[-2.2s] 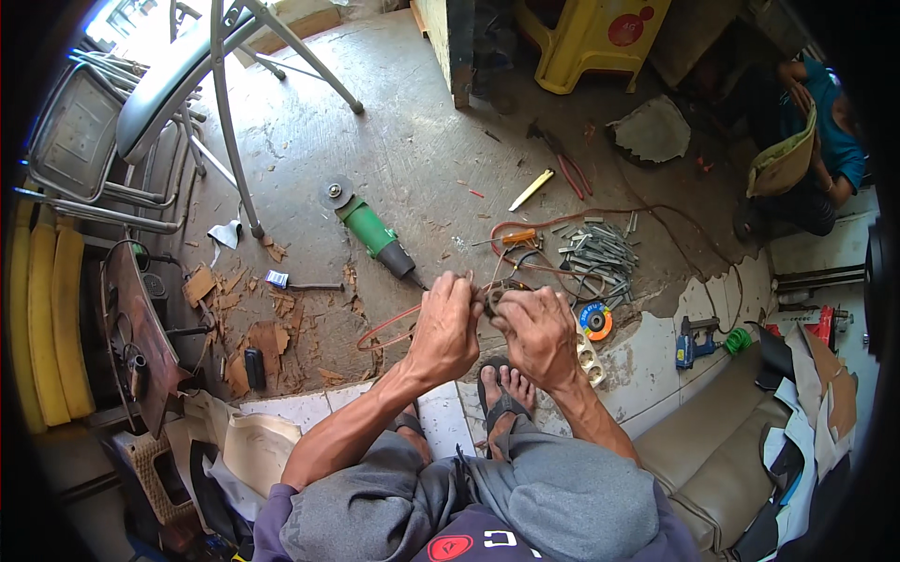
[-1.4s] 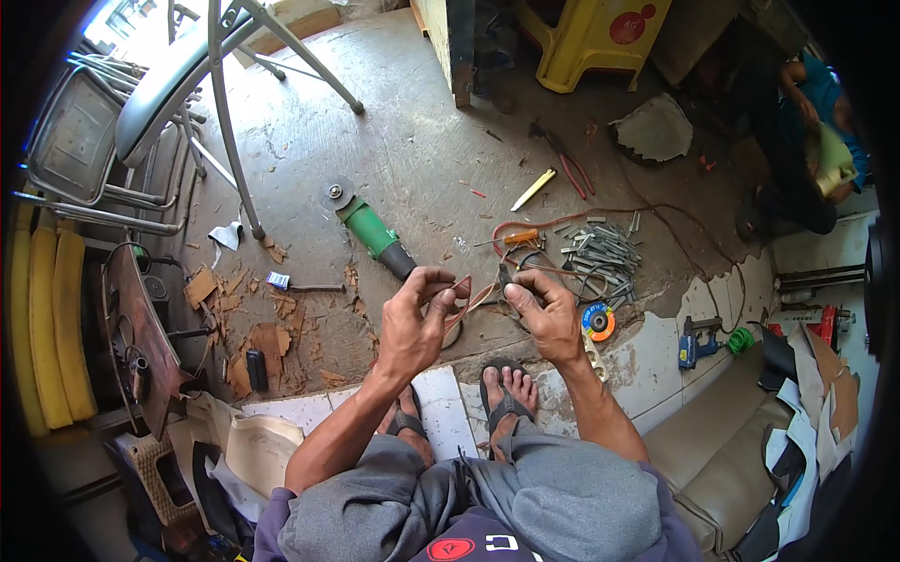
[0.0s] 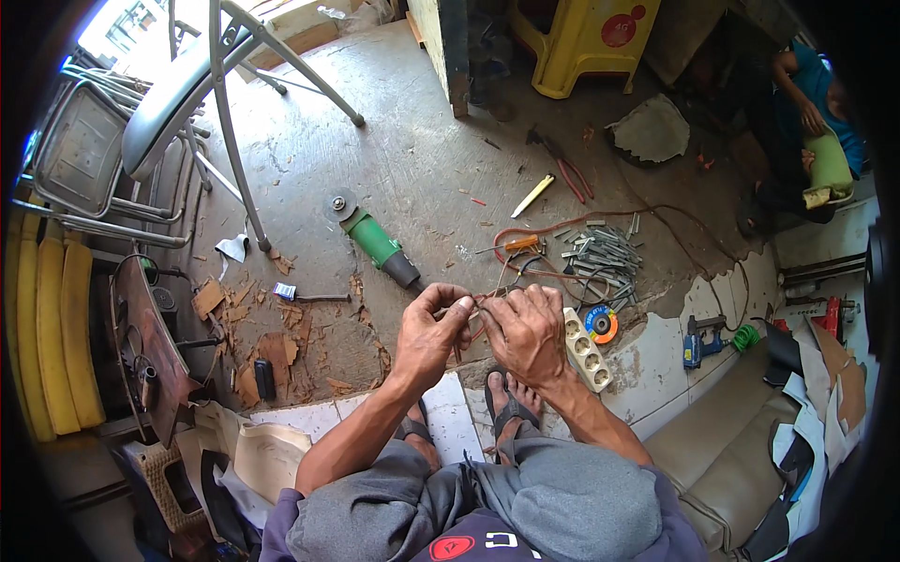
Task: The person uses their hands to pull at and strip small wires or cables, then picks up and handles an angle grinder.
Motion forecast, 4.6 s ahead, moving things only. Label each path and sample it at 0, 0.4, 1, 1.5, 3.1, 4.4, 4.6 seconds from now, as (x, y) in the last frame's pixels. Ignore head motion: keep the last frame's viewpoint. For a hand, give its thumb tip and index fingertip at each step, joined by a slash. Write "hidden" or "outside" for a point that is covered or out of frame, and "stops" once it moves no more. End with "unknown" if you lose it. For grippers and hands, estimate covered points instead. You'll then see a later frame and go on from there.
black electrical tape roll: hidden hidden hidden hidden (446, 255) (468, 319) (458, 327)
thin red electrical cable: (478, 302) (487, 305) (482, 308) (472, 318) (455, 270) (453, 323) (447, 317)
left hand: (470, 301)/(468, 298) (482, 308)/(481, 312) (477, 320)/(468, 304) (474, 322)/(456, 313) (434, 272)/(444, 280) (454, 338)/(460, 308) (446, 327)/(450, 303)
right hand: (489, 315)/(495, 310) (497, 306)/(507, 303) (496, 324)/(504, 320) (490, 335)/(492, 323) (455, 299)/(469, 258) (468, 340)/(468, 330) (473, 334)/(472, 322)

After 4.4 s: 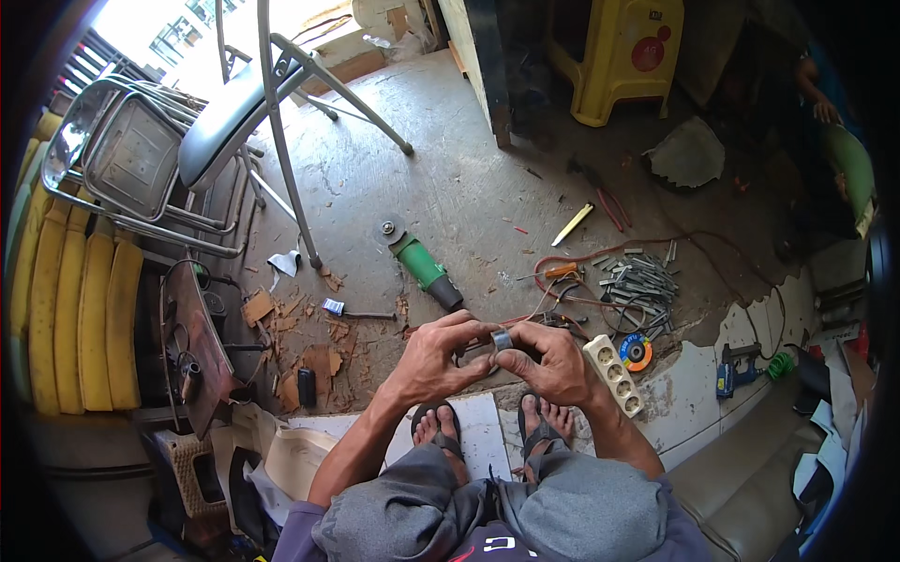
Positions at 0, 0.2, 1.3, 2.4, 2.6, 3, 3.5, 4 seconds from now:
black electrical tape roll: (501, 340) (492, 346) (488, 339) (485, 331) (498, 322) (498, 332) (504, 350) (493, 332)
thin red electrical cable: (487, 343) (482, 337) (479, 340) (494, 341) (493, 339) (495, 343) (507, 342) (500, 347)
left hand: (487, 357)/(495, 329) (480, 347)/(486, 324) (479, 349)/(482, 316) (490, 321)/(480, 323) (486, 330)/(485, 317) (486, 358)/(492, 336) (488, 356)/(494, 337) (493, 327)/(488, 331)
right hand: (498, 358)/(500, 350) (503, 353)/(505, 342) (502, 341)/(506, 335) (503, 345)/(504, 336) (511, 334)/(514, 328) (512, 341)/(513, 332) (518, 338)/(515, 339) (517, 346)/(516, 333)

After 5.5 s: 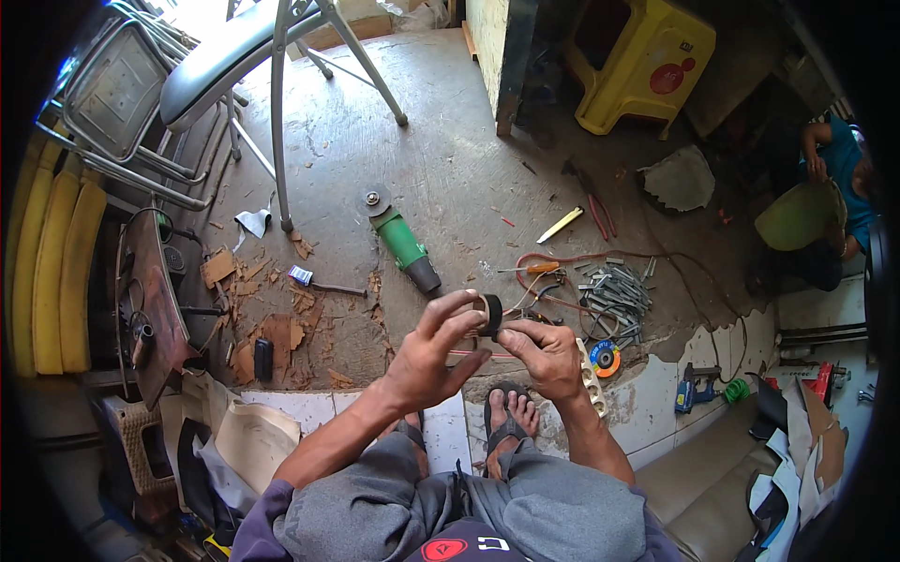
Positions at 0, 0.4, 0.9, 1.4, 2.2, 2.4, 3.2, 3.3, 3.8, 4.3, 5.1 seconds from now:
black electrical tape roll: (488, 313) (480, 367) (487, 373) (506, 347) (487, 324) (472, 310) (515, 334) (518, 334) (500, 337) hidden hidden
thin red electrical cable: (489, 339) (486, 348) (481, 353) (483, 335) (481, 331) (480, 321) (490, 318) (488, 315) (492, 331) (489, 351) (432, 323)
left hand: (481, 348)/(476, 315) (476, 390)/(465, 377) (476, 373)/(482, 344) (477, 354)/(477, 345) (476, 340)/(475, 340) (466, 321)/(469, 327) (478, 324)/(485, 306) (476, 324)/(481, 309) (488, 328)/(494, 329) (487, 350)/(488, 353) (416, 313)/(426, 325)
right hand: (504, 338)/(498, 331) (501, 349)/(498, 340) (498, 357)/(492, 345) (510, 337)/(502, 321) (517, 321)/(518, 307) (492, 350)/(500, 317) (500, 340)/(503, 327) (497, 340)/(504, 321) (502, 347)/(512, 337) (487, 360)/(494, 354) (565, 286)/(573, 288)

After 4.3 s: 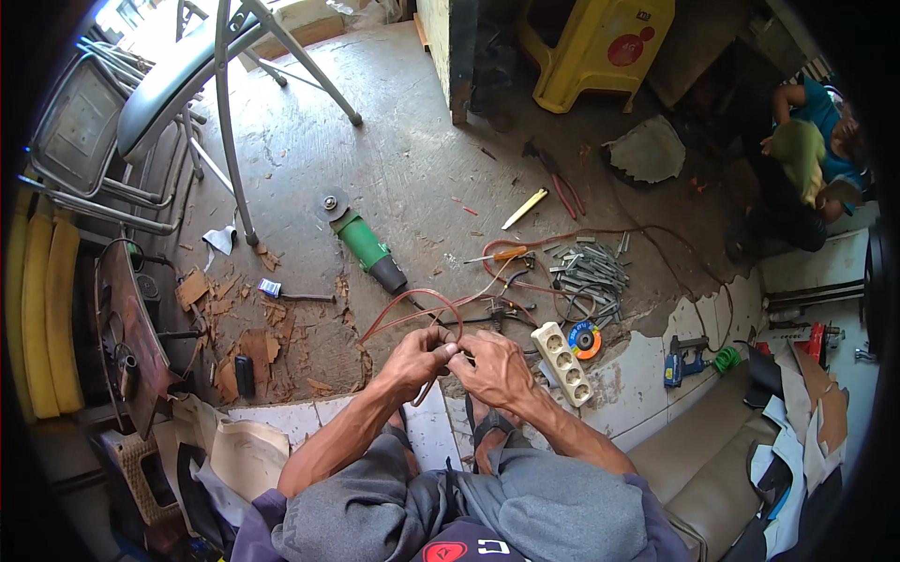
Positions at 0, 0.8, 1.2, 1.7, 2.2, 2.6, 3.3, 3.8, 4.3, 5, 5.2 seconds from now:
black electrical tape roll: hidden hidden hidden hidden (519, 339) (517, 332) (514, 335) (492, 325) (468, 314) (481, 310) (479, 311)
thin red electrical cable: (458, 346) (400, 322) (449, 299) (508, 298) (495, 300) (501, 308) (491, 301) (494, 307) (485, 328) (476, 331) (475, 329)
left hand: (457, 344)/(459, 347) (383, 313)/(393, 324) (439, 309)/(425, 277) (491, 298)/(497, 310) (479, 296)/(489, 296) (506, 328)/(495, 315) (493, 322)/(482, 302) (486, 316)/(479, 309) (466, 326)/(473, 339) (456, 326)/(456, 314) (462, 335)/(465, 313)
right hand: (455, 355)/(464, 348) (536, 269)/(544, 270) (533, 284)/(536, 278) (530, 302)/(535, 289) (537, 334)/(525, 322) (499, 349)/(516, 331) (503, 331)/(502, 321) (492, 309)/(483, 304) (468, 315)/(458, 305) (471, 337)/(462, 323) (469, 336)/(464, 318)

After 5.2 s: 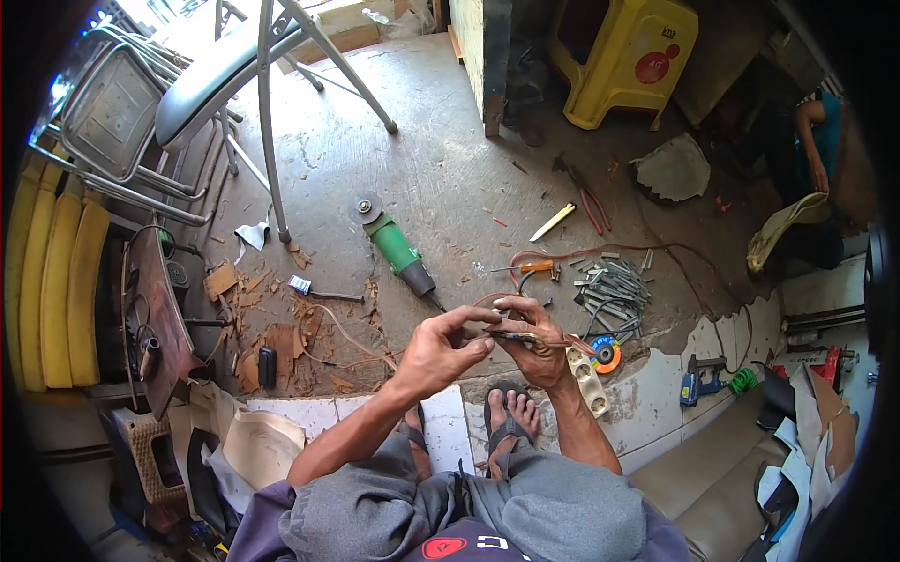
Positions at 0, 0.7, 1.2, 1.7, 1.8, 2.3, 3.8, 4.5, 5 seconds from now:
black electrical tape roll: (506, 318) (514, 316) (500, 314) (499, 349) (496, 349) (486, 328) (502, 322) (469, 305) (499, 291)
thin red electrical cable: (501, 334) (502, 328) (496, 328) (498, 326) (492, 329) (496, 341) (494, 336) (457, 367) (477, 353)
left hand: (488, 340)/(492, 318) (478, 336)/(491, 320) (469, 342)/(491, 326) (487, 347)/(493, 336) (490, 353)/(496, 339) (484, 324)/(480, 341) (488, 323)/(492, 313) (463, 298)/(465, 292) (453, 260)/(459, 253)
right hand: (495, 341)/(491, 323) (524, 345)/(501, 317) (505, 316)/(490, 316) (509, 333)/(506, 318) (511, 344)/(503, 320) (507, 348)/(505, 337) (492, 348)/(494, 341) (462, 384)/(478, 389) (486, 363)/(490, 351)

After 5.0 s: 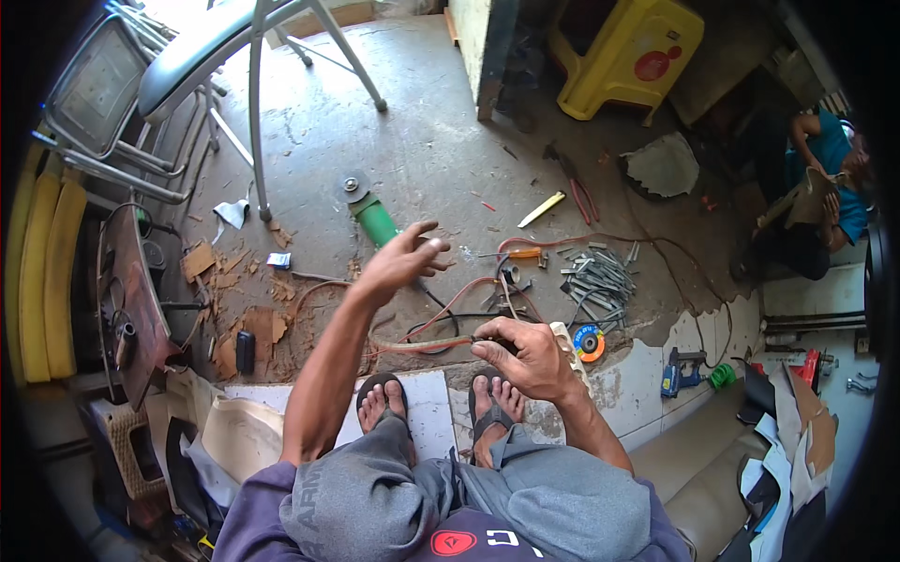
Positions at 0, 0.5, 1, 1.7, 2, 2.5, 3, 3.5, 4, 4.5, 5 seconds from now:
black electrical tape roll: (485, 275) (525, 258) (522, 270) hidden hidden hidden hidden hidden hidden hidden hidden
thin red electrical cable: (468, 340) (464, 356) (435, 350) (455, 335) (456, 337) (440, 341) (452, 358) (394, 288) (359, 260) (445, 309) (445, 309)
cream power strip: (570, 358) (570, 358) (570, 358) (570, 358) (570, 358) (570, 358) (638, 338) (645, 344) stops
black power cord with plug: (495, 302) (495, 302) (495, 302) (495, 302) (495, 302) (495, 302) (495, 302) (515, 332) (611, 367) (632, 377) (629, 376)
left hand: (442, 243)/(446, 236) (459, 358)/(456, 351) (437, 359)/(429, 352) (454, 347)/(442, 342) (457, 347)/(445, 339) (442, 343)/(434, 337) (455, 367)/(453, 357) (403, 281)/(395, 281) (357, 233)/(318, 224) (373, 235)/(343, 240) (393, 225)/(347, 232)
right hand: (478, 351)/(481, 338) (479, 344)/(474, 347) (528, 270)/(523, 259) unknown

